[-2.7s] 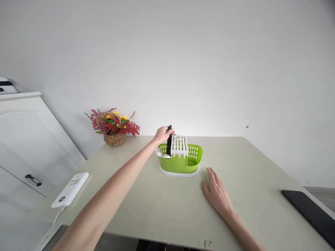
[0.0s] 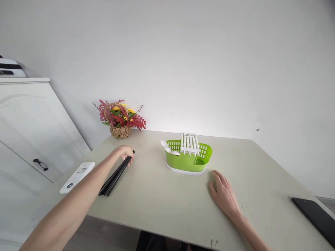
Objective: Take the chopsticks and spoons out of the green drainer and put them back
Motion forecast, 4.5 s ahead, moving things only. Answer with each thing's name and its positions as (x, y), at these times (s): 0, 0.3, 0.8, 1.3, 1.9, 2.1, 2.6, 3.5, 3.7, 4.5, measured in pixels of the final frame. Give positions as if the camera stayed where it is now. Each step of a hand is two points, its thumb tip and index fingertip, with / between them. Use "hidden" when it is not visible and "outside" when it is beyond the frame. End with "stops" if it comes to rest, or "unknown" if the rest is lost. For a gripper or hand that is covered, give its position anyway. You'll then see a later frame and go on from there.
bunch of black chopsticks: (117, 174) (118, 174) (120, 174) (121, 174) (123, 174) (128, 167) stops
bunch of white spoons: (169, 150) (169, 150) (169, 150) (169, 150) (169, 150) (169, 150) (168, 149) (171, 150) (170, 149) (175, 143)

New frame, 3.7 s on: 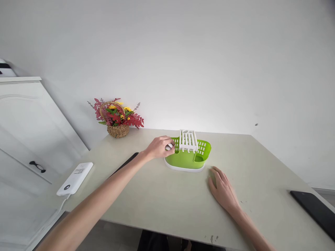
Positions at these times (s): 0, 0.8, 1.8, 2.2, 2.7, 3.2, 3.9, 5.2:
bunch of white spoons: (169, 147) (173, 140) (171, 142) (171, 139) (169, 139) (160, 133) (137, 167) (141, 172)
left hand: (173, 147)/(174, 148) (177, 140)/(175, 143) (177, 132)/(173, 133) (173, 122)/(170, 124) (167, 120)/(163, 126) (157, 124)/(155, 132) (147, 158)/(141, 158) (151, 157)/(148, 157)

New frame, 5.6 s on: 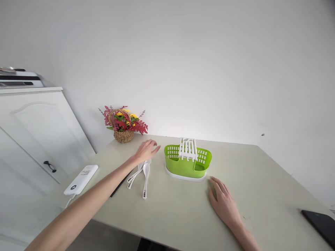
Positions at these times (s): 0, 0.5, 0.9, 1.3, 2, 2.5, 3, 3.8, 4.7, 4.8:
green and white cutlery drainer: (187, 161) (188, 159) (161, 144) (150, 144) (146, 146) stops
left hand: (160, 147)/(157, 147) (200, 158)/(198, 146) (160, 138)/(164, 131) (149, 138)/(152, 131) (171, 211)/(172, 221) (169, 210)/(169, 221) stops
right hand: (211, 190)/(208, 180) (211, 189)/(208, 181) (211, 190)/(208, 181) (211, 190)/(208, 181) (204, 203)/(205, 187) (203, 206)/(205, 189) stops

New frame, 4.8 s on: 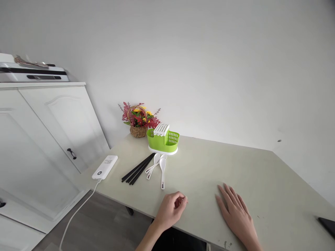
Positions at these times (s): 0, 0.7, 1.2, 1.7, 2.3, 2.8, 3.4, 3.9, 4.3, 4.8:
bunch of black chopsticks: (138, 169) (138, 169) (138, 169) (138, 169) (138, 169) (139, 170) (140, 169) (140, 168) (137, 166) (152, 167)
left hand: (188, 198)/(187, 208) (187, 198)/(187, 207) (188, 198)/(188, 207) (188, 198)/(188, 208) (143, 186)/(141, 184) (133, 180)/(129, 169) (135, 177)/(134, 170) (134, 177)/(135, 171) (129, 176)/(132, 171) (150, 173)/(148, 179)

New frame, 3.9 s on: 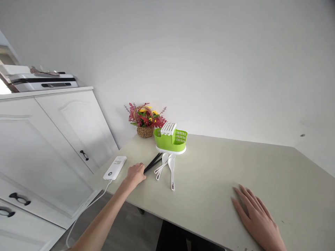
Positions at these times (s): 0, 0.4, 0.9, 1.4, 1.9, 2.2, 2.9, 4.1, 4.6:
bunch of black chopsticks: (148, 167) (146, 166) (160, 166) (199, 178) (204, 181) (204, 182) (213, 181) stops
left hand: (143, 176)/(144, 170) (138, 175)/(140, 170) (159, 172)/(158, 179) (198, 183)/(193, 185) (194, 205)/(200, 187) (195, 205)/(202, 183) (172, 172)/(167, 161) (168, 167)/(164, 163) (168, 167)/(167, 167)

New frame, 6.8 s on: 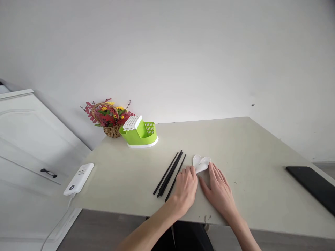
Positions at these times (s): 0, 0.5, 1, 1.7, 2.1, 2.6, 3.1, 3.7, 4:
bunch of black chopsticks: (170, 174) (170, 174) (170, 174) (170, 174) (170, 174) (170, 174) (170, 174) (164, 178) (165, 178)
bunch of white spoons: (199, 166) (200, 171) (199, 172) (196, 174) stops
green and white cutlery drainer: (139, 133) (139, 133) (139, 133) (143, 133) (172, 131) (193, 133) (191, 136) stops
left hand: (190, 178)/(194, 174) (195, 180)/(194, 172) (198, 188)/(192, 168) (142, 128)/(137, 122) (177, 129)/(173, 120) (203, 134)/(200, 119) (157, 168)/(158, 171) (160, 189)/(158, 184) (157, 184)/(157, 182)
right hand: (201, 178)/(209, 162) (206, 178)/(211, 162) (209, 176)/(214, 162) (209, 176)/(216, 164) (210, 175)/(216, 164) (210, 175)/(213, 163) (210, 177)/(212, 165) stops

